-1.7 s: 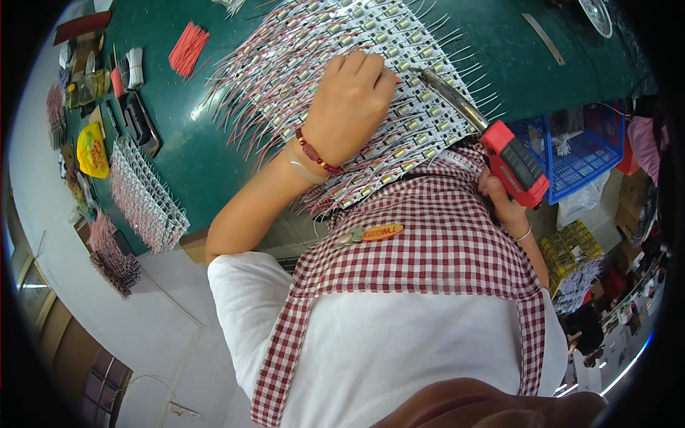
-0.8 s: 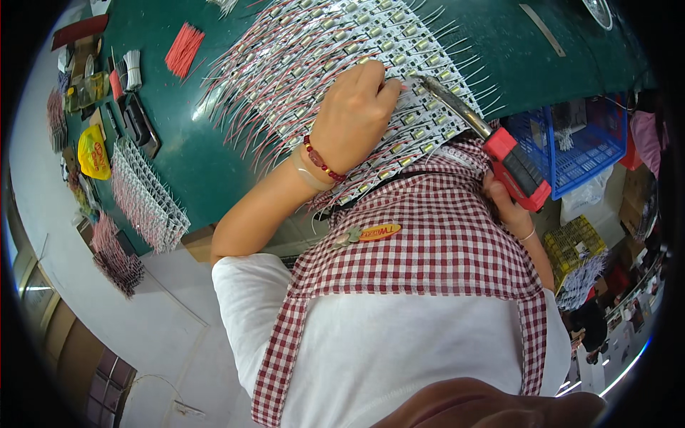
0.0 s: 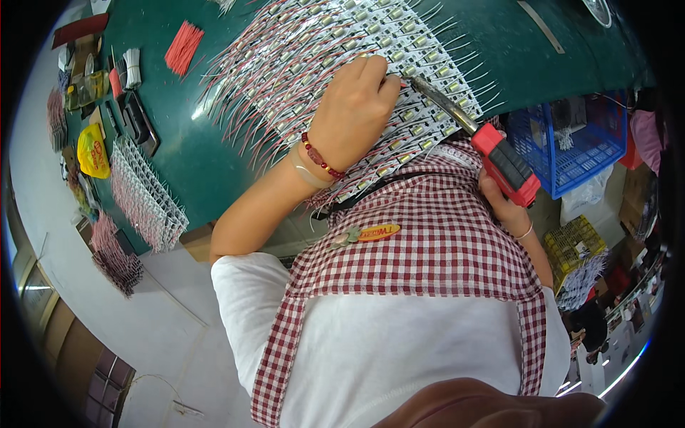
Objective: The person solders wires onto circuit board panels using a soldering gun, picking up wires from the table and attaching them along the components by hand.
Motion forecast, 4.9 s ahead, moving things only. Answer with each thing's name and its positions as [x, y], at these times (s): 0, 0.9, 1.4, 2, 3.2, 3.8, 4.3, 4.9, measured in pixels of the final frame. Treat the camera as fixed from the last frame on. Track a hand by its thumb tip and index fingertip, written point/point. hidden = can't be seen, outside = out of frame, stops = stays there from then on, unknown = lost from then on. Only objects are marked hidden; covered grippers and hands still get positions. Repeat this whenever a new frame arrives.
red soldering gun: [497, 154] [511, 168] [511, 172] [502, 169] [518, 183] [512, 179] [509, 180] [517, 180]
small bunch of red wires: [402, 81] [412, 99] [413, 98] [413, 97] hidden hidden hidden hidden
left hand: [385, 93]/[398, 81] [386, 108]/[408, 95] [391, 106]/[410, 96] [390, 105]/[407, 96] [401, 121]/[419, 108] stops
right hand: [482, 175]/[482, 175] [490, 196]/[489, 187] [486, 197]/[489, 185] [482, 194]/[485, 181] [494, 208]/[494, 198] stops

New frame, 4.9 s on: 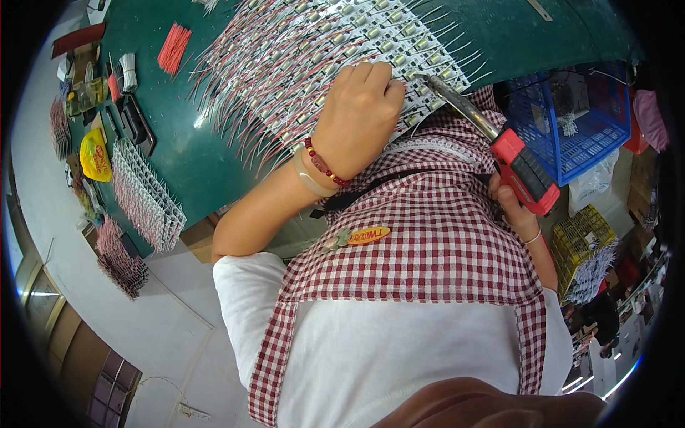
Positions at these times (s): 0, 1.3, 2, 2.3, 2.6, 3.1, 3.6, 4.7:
red soldering gun: [517, 160] [523, 161] [511, 172] [523, 175] [510, 173] [524, 175] [521, 186] [549, 158]
left hand: [387, 98]/[400, 89] [389, 94]/[396, 90] [402, 107]/[410, 100] [402, 107]/[407, 101] [402, 107]/[407, 101] [400, 108]/[402, 103] [403, 123]/[417, 112] [363, 123]/[370, 115]
right hand: [490, 190]/[491, 179] [501, 191]/[497, 193] [493, 197]/[493, 192] [496, 202]/[496, 197] [492, 199]/[494, 189] [500, 202]/[496, 201] [499, 210]/[499, 202] [531, 184]/[519, 156]

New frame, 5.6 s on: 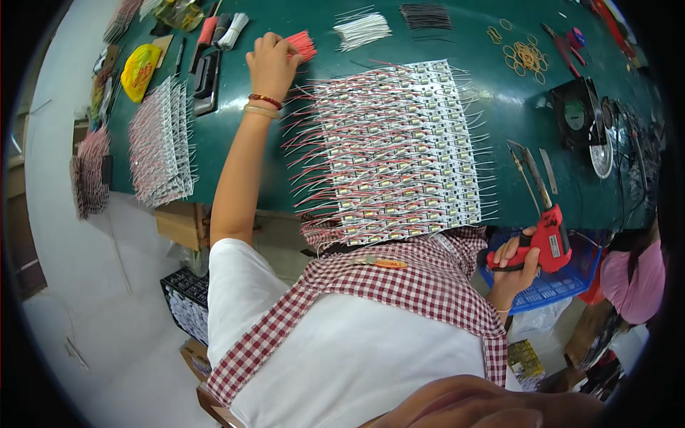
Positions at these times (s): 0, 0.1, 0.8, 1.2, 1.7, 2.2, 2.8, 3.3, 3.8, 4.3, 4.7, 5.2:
red soldering gun: [549, 238] [553, 231] [521, 189] [521, 186] [521, 190] [523, 193] [533, 193] [527, 196] [526, 194] [523, 197] [531, 192] [532, 196]
left hand: [297, 56]/[292, 54] [311, 45]/[308, 42] [415, 54]/[414, 47] [393, 51]/[394, 45] [425, 82]/[421, 69] [421, 64]/[420, 61] [421, 48]/[420, 39] [431, 70]/[428, 67] [416, 63]/[418, 58] [400, 80]/[396, 80] [387, 66]/[383, 66] [433, 77]/[424, 74]
right hand: [539, 250]/[528, 229] [543, 243]/[530, 220] [513, 202]/[501, 185] [512, 199]/[501, 181] [510, 201]/[501, 184] [512, 204]/[503, 187] [524, 205]/[514, 187] [518, 206]/[506, 188] [514, 203]/[507, 187] [512, 203]/[505, 188] [520, 200]/[511, 183] [520, 203]/[511, 186]

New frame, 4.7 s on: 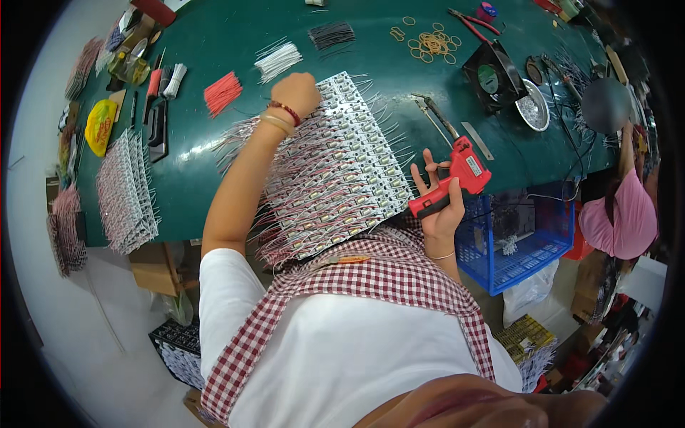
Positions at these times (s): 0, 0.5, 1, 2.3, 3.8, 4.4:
left hand: [310, 88]/[308, 89] [355, 88]/[347, 88] [319, 96]/[311, 96] [330, 122]/[319, 124] [357, 119]/[357, 113] [338, 138]/[326, 143]

